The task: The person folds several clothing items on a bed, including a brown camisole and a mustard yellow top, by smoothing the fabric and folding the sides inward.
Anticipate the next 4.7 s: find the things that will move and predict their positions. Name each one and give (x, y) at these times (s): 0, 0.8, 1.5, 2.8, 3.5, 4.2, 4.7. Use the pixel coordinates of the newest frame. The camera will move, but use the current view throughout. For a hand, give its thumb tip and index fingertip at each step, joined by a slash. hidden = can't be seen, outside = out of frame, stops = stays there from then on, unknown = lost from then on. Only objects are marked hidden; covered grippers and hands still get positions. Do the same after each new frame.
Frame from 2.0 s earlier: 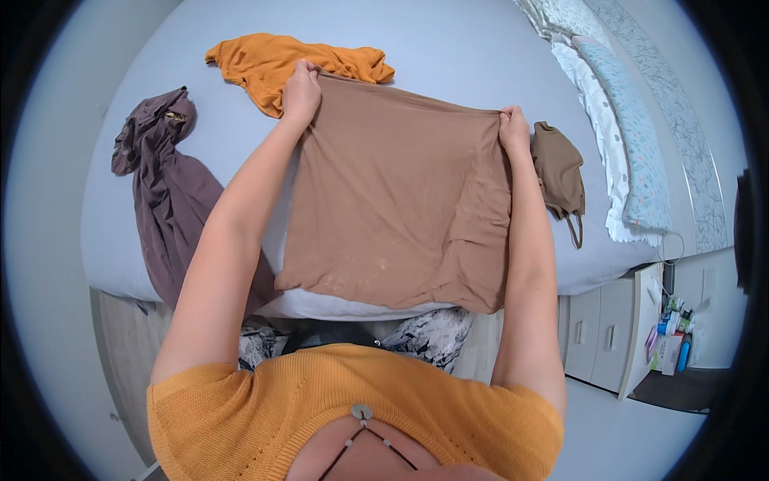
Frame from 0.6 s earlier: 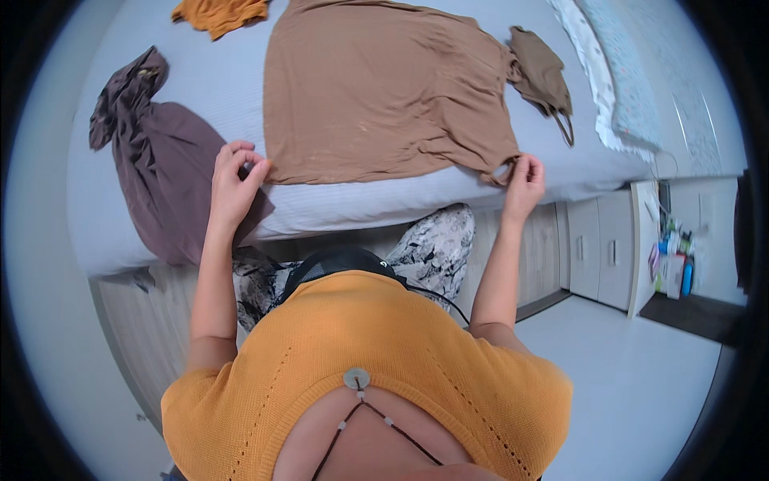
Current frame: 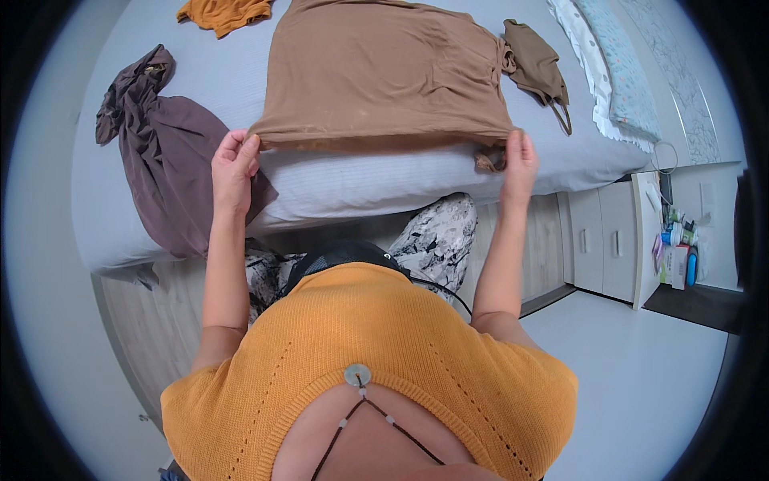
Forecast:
light brown camisole: (384, 78) (387, 97) (394, 88) (390, 93) (378, 88) (387, 85) (385, 85)
left hand: (255, 137)/(254, 137) (269, 183)/(270, 170) (312, 132)/(307, 118) (360, 49)/(353, 26) (268, 45)/(266, 41) (281, 146)/(269, 115) (260, 141)/(248, 121)
right hand: (510, 134)/(504, 135) (497, 175)/(500, 167) (520, 122)/(523, 122) (464, 49)/(466, 30) (422, 37)/(420, 28) (316, 80)/(315, 57) (308, 174)/(303, 157)

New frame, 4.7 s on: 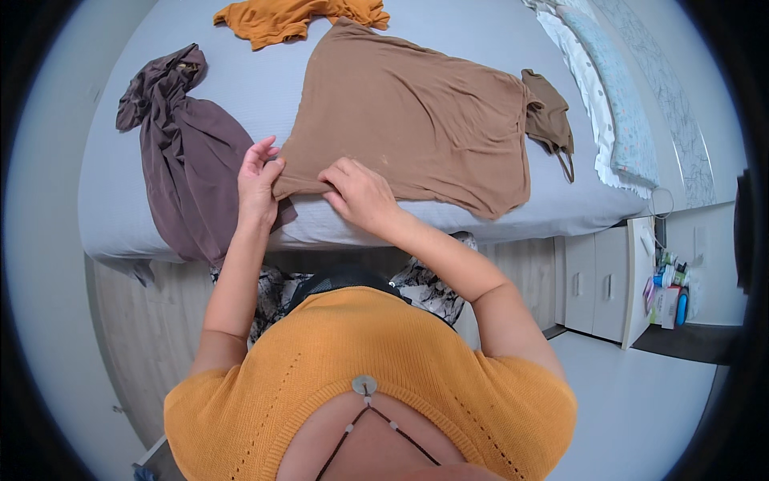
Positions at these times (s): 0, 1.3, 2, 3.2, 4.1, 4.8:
light brown camisole: (406, 123) (426, 99) (414, 86) (410, 86) (409, 76) (388, 88)
left hand: (283, 160)/(273, 139) (282, 131)/(294, 120) (308, 24)/(319, 34) (328, 25)/(324, 24) (321, 74)/(310, 75) (264, 121)/(258, 122)
right hand: (327, 199)/(324, 182) (536, 130)/(533, 117) (519, 109)/(525, 104) (502, 68)/(505, 70) (448, 91)/(449, 80) (436, 107)/(438, 96)

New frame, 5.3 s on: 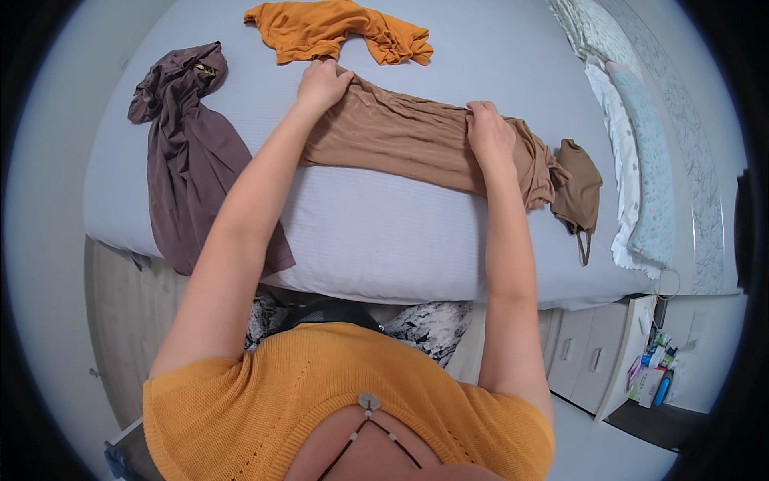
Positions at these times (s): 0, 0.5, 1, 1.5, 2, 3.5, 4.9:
light brown camisole: (415, 136) (408, 132) (409, 127) (433, 138) (445, 141) stops
left hand: (346, 71)/(333, 70) (335, 68)/(324, 67) (328, 66)/(321, 62) (384, 127)/(380, 98) (376, 121)/(370, 96) (361, 107)/(351, 83) unknown
right hand: (473, 114)/(474, 111) (477, 107)/(478, 110) (475, 102)/(477, 99) (481, 150)/(494, 132) (510, 195)/(537, 177) (596, 152)/(596, 149) (566, 167)/(569, 171)

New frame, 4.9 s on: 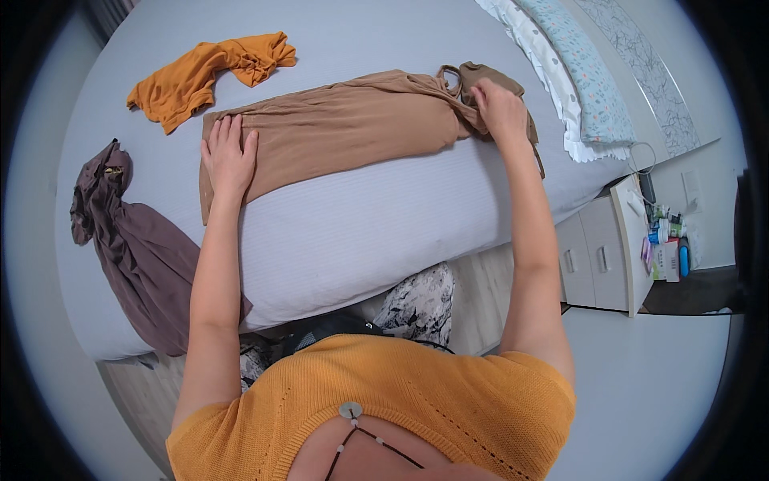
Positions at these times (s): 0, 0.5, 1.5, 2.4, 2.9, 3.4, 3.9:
light brown camisole: (342, 126) (339, 125) (337, 124) (338, 123) (333, 121) (322, 127) (318, 123)
right hand: (475, 91)/(480, 94) (451, 75)/(445, 72) (455, 70)/(449, 68) (453, 78)/(450, 74) (439, 74)/(447, 70) (415, 74)/(411, 68) (394, 65)/(387, 59)

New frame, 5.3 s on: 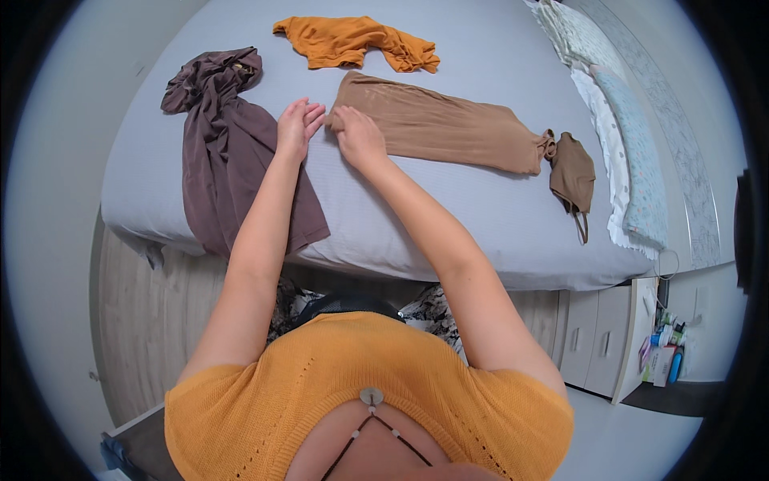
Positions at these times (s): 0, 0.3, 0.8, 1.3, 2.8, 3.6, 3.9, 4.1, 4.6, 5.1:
light brown camisole: (439, 125) (468, 131) (471, 132) (473, 132) (450, 130) (425, 141) (427, 142) (430, 139) (570, 157) (572, 156)
left hand: (303, 101)/(308, 98) (317, 105)/(321, 102) (318, 106)/(324, 104) (342, 105)/(349, 103) (419, 109)/(425, 108) (405, 131)/(405, 127) (403, 131)/(377, 111) (423, 145)/(407, 115) (476, 152)/(466, 140) (459, 146)/(461, 145)
right hand: (342, 127)/(344, 104) (452, 111)/(440, 106) (456, 144)/(469, 135) (399, 147)/(409, 118) (510, 164)/(495, 155) (480, 149)/(455, 142) (469, 137)/(461, 140) (449, 141)/(473, 133) (585, 174)/(598, 165) (563, 171)/(574, 164)

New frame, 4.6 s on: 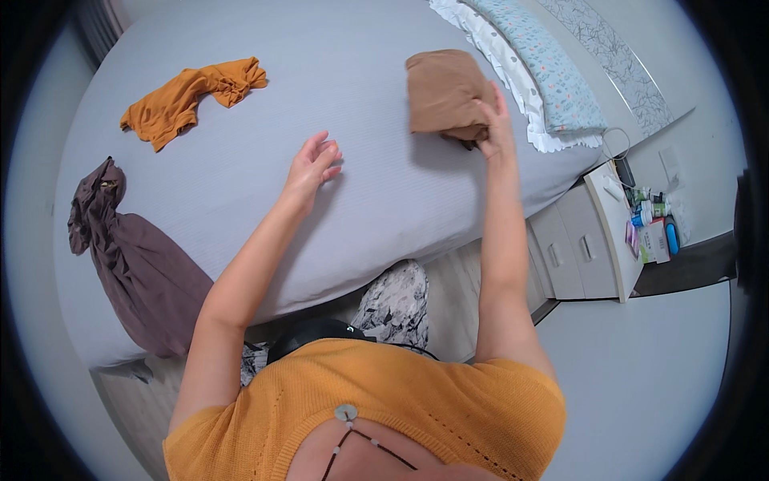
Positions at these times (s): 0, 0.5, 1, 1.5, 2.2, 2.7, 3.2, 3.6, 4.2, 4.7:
mustard yellow top: (184, 96) (184, 96) (184, 96) (184, 96) (176, 109) (165, 147) (212, 201) (195, 176) (144, 273) (241, 127)
left hand: (333, 145)/(325, 136) (315, 149)/(322, 144) (180, 173)/(186, 162) (128, 246)/(118, 239) (120, 242)/(117, 239) (166, 223)/(146, 198) (180, 218)/(180, 191) (145, 212)/(149, 196) (61, 300)/(61, 289) (157, 111)/(148, 97)
right hand: (472, 103)/(486, 84) (452, 109)/(462, 95) (264, 164)/(257, 153) (147, 214)/(139, 202) (205, 155)/(200, 144) (211, 196)/(218, 204) (277, 224)/(256, 209) (281, 158)/(273, 148) (430, 126)/(447, 105) (294, 57)/(300, 34)

